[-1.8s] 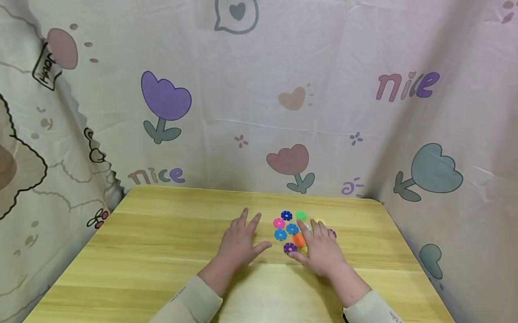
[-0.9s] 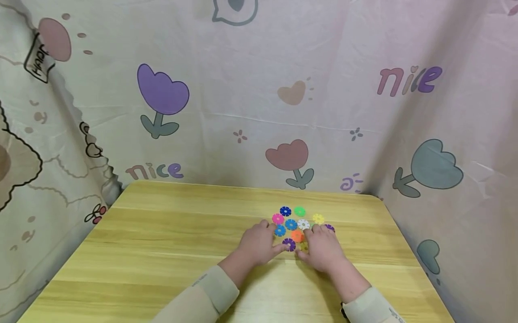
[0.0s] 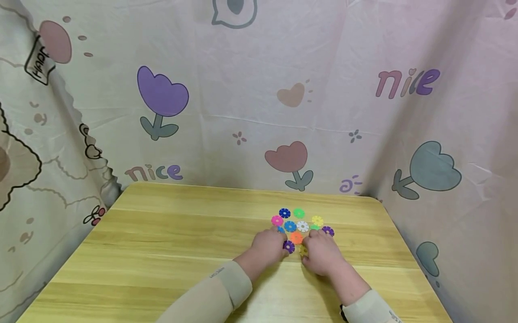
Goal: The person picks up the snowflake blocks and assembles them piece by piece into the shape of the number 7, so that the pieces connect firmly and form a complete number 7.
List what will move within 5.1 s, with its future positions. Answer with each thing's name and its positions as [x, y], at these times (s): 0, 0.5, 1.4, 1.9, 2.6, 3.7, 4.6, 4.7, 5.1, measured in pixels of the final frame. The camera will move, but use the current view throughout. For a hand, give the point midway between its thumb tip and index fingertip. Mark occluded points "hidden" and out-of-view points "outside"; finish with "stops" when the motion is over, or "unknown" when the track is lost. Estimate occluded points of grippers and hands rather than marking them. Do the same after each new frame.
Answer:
purple snowflake block: [288, 247] [287, 247] [289, 241] [286, 238] [276, 238] stops
yellow snowflake block: [304, 250] [305, 251] [306, 250] [306, 249] [295, 244] [290, 240] stops
left hand: [282, 250] [280, 249] [279, 247] [276, 246] [268, 240] stops
right hand: [300, 256] [300, 255] [301, 253] [301, 252] [293, 250] [288, 248] stops

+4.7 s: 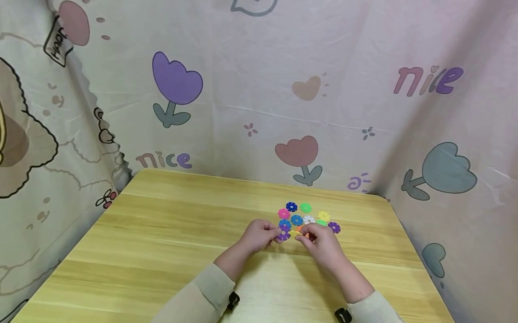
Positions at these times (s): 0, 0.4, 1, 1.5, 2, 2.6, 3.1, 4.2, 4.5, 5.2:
purple snowflake block: [283, 234] [283, 235] [282, 236] [282, 236] [281, 236] [279, 236] [278, 237] [275, 232] [275, 235] [268, 235]
yellow snowflake block: [296, 233] [296, 234] [294, 234] [294, 235] [294, 235] [291, 236] [289, 236] [290, 234] [289, 236] [281, 236]
right hand: [294, 240] [293, 240] [292, 240] [292, 241] [291, 242] [288, 242] [286, 242] [287, 241] [285, 243] [306, 236]

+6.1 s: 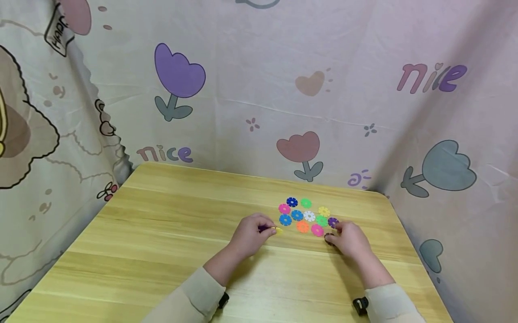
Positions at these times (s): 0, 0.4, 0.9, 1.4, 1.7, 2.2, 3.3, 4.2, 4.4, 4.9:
brown snowflake block: [330, 238] [331, 238] [329, 238] [324, 243] [319, 242] [309, 237] [293, 234] [291, 233] stops
right hand: [327, 235] [326, 242] [326, 241] [322, 241] [316, 243] [310, 240] [293, 236] [290, 234] stops

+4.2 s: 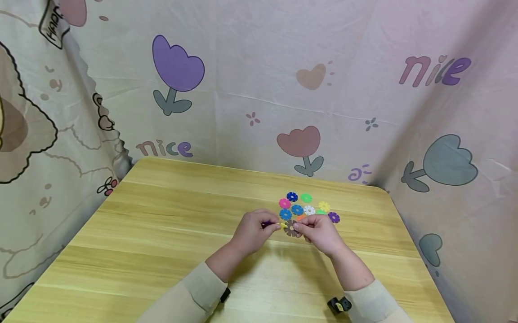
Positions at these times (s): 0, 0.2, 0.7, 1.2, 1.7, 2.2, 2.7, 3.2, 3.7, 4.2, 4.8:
right hand: [290, 230] [289, 228] [290, 228] [288, 229] [288, 231] [287, 233] [318, 218] [334, 216] stops

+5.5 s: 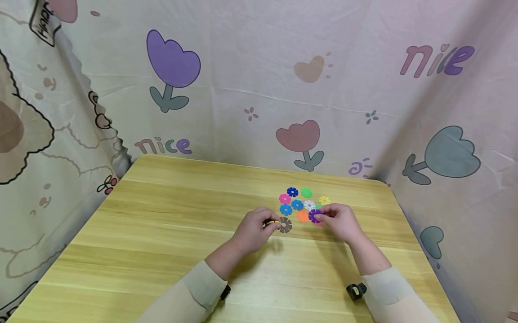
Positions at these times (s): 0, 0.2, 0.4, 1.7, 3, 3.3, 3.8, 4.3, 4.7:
brown snowflake block: [285, 224] [285, 224] [284, 225] [285, 224] [282, 225] [281, 230] [276, 232] stops
purple snowflake block: [315, 215] [311, 216] [306, 219] [296, 223] [289, 222] [286, 225] stops
right hand: [314, 217] [310, 218] [305, 221] [295, 227] [288, 228] [285, 229] [298, 223] [318, 217] [316, 225]

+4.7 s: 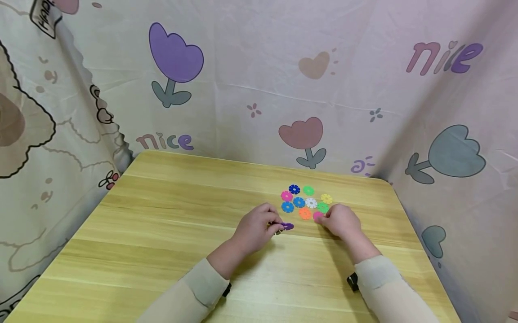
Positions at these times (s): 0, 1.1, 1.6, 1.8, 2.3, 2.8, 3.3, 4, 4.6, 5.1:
pink snowflake block: [319, 217] [318, 216] [318, 216] [317, 215] [309, 215] [303, 219] [301, 221] [298, 221] stops
right hand: [318, 223] [319, 220] [319, 218] [318, 217] [311, 215] [303, 217] [299, 219] [298, 219] [295, 220] [295, 215]

